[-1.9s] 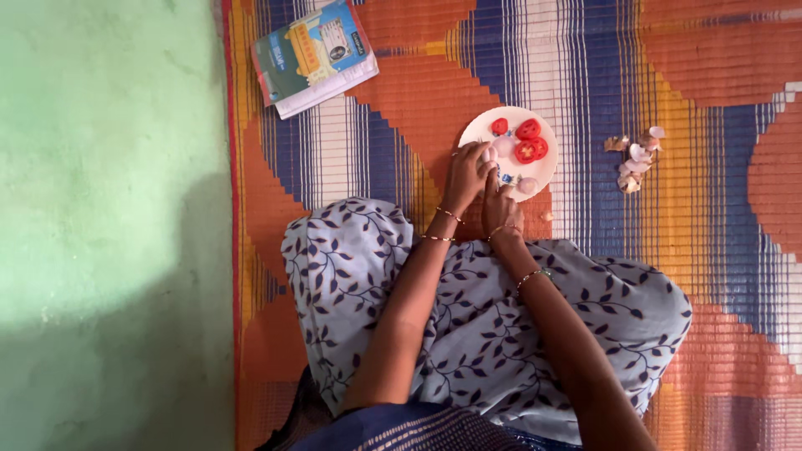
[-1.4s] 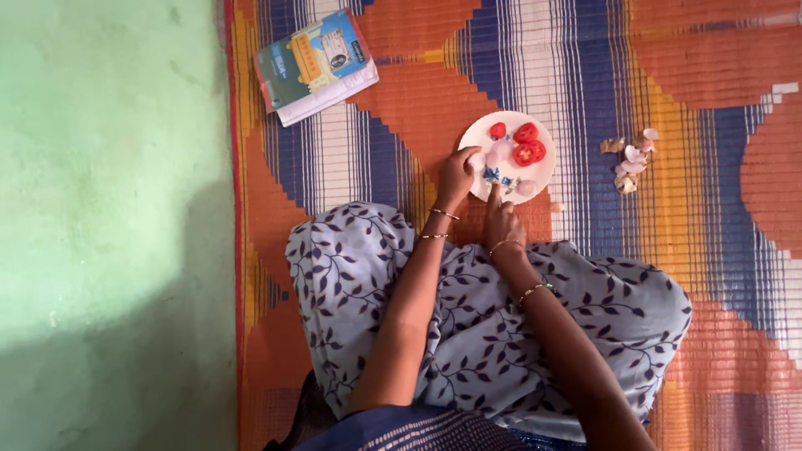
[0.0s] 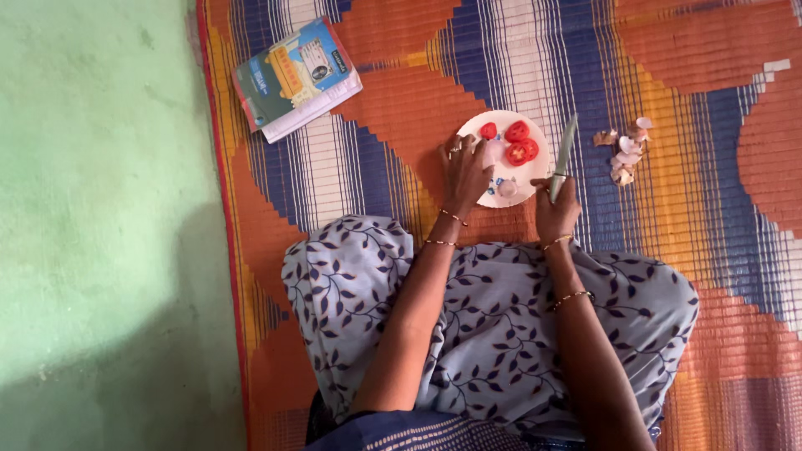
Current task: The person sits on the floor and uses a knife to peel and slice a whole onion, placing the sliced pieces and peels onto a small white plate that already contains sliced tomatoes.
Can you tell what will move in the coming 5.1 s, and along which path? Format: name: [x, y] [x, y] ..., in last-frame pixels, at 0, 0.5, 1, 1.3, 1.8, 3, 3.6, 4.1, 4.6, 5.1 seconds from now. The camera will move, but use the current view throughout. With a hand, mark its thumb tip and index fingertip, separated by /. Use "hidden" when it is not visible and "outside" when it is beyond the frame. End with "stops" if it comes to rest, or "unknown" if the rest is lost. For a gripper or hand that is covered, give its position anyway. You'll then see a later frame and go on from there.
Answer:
white-handled knife: [560, 170] [541, 176] [516, 176] [535, 168] [552, 164] [571, 171] [616, 187] [597, 229] stops
round onion slice: hidden hidden [463, 170] hidden hidden [486, 179] [484, 193] stops
left hand: [492, 166]/[483, 140] [490, 149]/[478, 128] [451, 138]/[443, 131] [480, 158]/[475, 144] [476, 150]/[474, 146] [481, 182]/[485, 174] [455, 189]/[451, 185] [456, 174]/[452, 167] [461, 178]/[460, 171] [499, 183]/[517, 189]
right hand: [540, 185]/[545, 185] [529, 190]/[538, 187] [502, 190]/[522, 189] [517, 186]/[533, 181] [526, 180]/[543, 179] [556, 178]/[566, 173] [617, 198]/[623, 191] [558, 220]/[560, 202] [553, 215]/[552, 212] [533, 205]/[534, 196]

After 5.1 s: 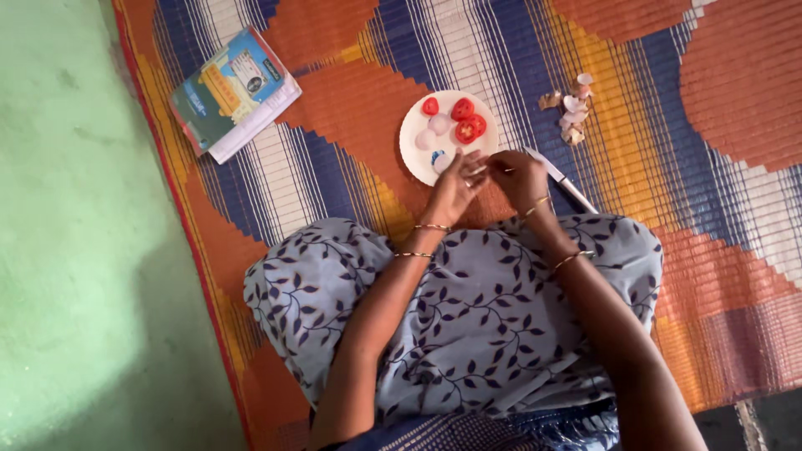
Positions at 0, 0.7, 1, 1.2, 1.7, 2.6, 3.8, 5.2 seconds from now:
bunch of onion peels: [571, 110] [571, 110] [571, 110] [571, 110] [566, 107] [580, 124] [581, 116] [587, 133]
left hand: [457, 156]/[476, 158] [468, 162]/[480, 153] [475, 165]/[477, 147] [476, 173]/[475, 146] [470, 172]/[466, 147] [468, 171]/[467, 150] [466, 175]/[469, 154] [468, 179]/[472, 157]
right hand: [492, 169]/[491, 160] [478, 175]/[478, 166] [479, 173]/[485, 160] [477, 172]/[481, 158] [547, 113]/[591, 72] [602, 106]/[596, 101] [580, 106]/[585, 93] [572, 150]/[582, 125]

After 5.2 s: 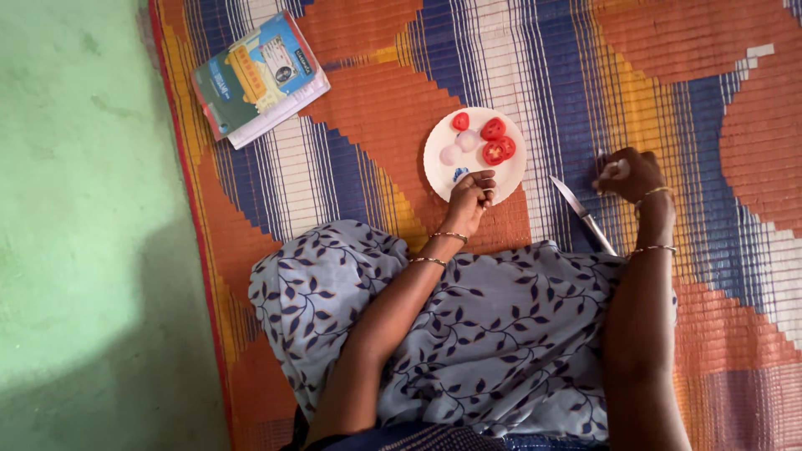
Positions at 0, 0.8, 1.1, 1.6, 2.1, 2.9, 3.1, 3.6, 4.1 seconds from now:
bunch of onion peels: [615, 170] [598, 182] [501, 197] [482, 203] [485, 199] [489, 197] [489, 198] [484, 196] [481, 198]
small tomato end scrap: [591, 184] [591, 184] [591, 184] [591, 184] [591, 184] [621, 171] [597, 175] [537, 185] [475, 196]
left hand: [485, 198]/[493, 176] [485, 194]/[492, 178] [488, 187]/[502, 188] [485, 182]/[499, 185] [483, 181]/[492, 181] [486, 175]/[497, 173] [486, 175]/[496, 173] [481, 174]/[492, 175] [472, 175]/[485, 174]
right hand: [596, 185]/[611, 161] [585, 185]/[592, 174] [498, 207]/[499, 195] [495, 202]/[489, 184] [502, 197]/[504, 176] [609, 166]/[612, 164] [612, 158]/[616, 159] [556, 167]/[552, 164] [485, 186]/[481, 177]

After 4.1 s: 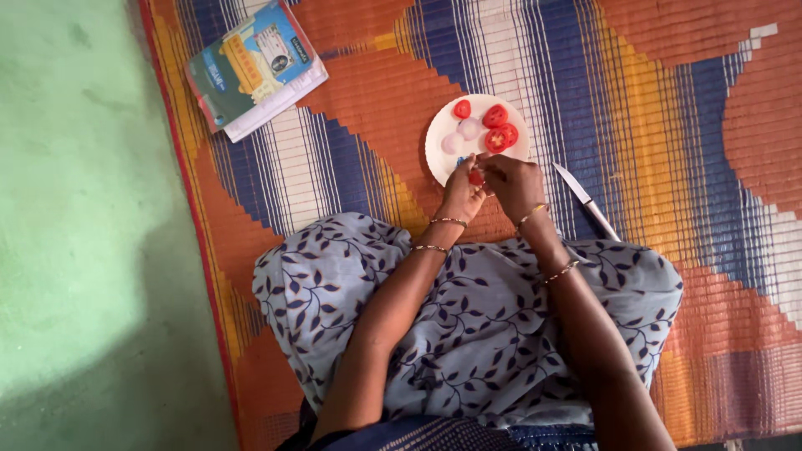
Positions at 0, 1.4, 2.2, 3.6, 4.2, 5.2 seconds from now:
white-handled knife: [586, 200] [586, 200] [586, 200] [583, 163] [510, 171] [510, 190]
bunch of onion peels: [480, 182] [485, 175] [453, 169] [434, 164] stops
small tomato end scrap: [476, 178] [476, 175] [447, 172] [428, 166] stops
left hand: [470, 159]/[483, 158] [473, 154]/[486, 156] [433, 141]/[442, 160] [410, 138]/[424, 152] stops
right hand: [485, 168]/[481, 160] [570, 156]/[575, 148] [508, 174]/[505, 164] [581, 156]/[576, 154] [496, 189]/[517, 165] [504, 196]/[498, 188]

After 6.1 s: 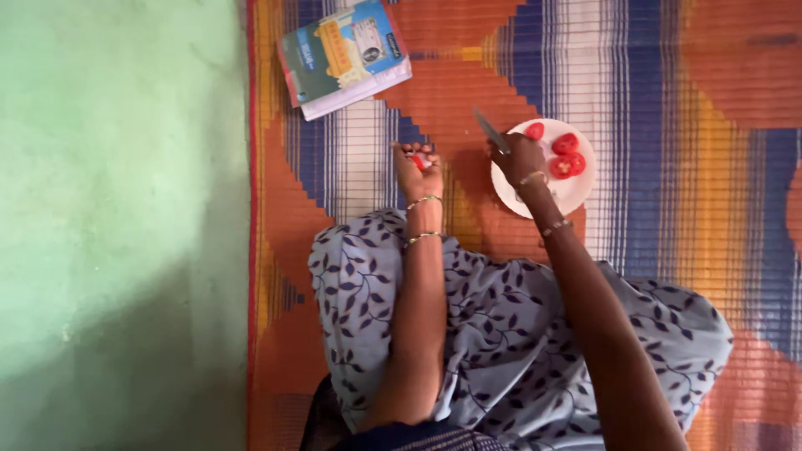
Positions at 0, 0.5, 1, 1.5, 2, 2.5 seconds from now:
white-handled knife: [504, 148] [468, 129] [495, 201] [507, 202] [595, 204] [590, 215]
bunch of onion peels: [424, 160] [428, 161] [433, 158] [437, 160] [436, 159] [448, 176]
small tomato end scrap: [419, 162] [422, 161] [426, 160] [432, 161] [431, 161] [444, 178]
left hand: [394, 142]/[407, 151] [394, 143]/[412, 151] [400, 140]/[417, 147] [405, 142]/[421, 150] [407, 140]/[422, 149] [425, 148]/[437, 163]
right hand: [489, 151]/[495, 147] [466, 134]/[475, 133] [500, 206]/[494, 196] [503, 205]/[508, 199] [583, 186]/[591, 184] [570, 187]/[571, 188]

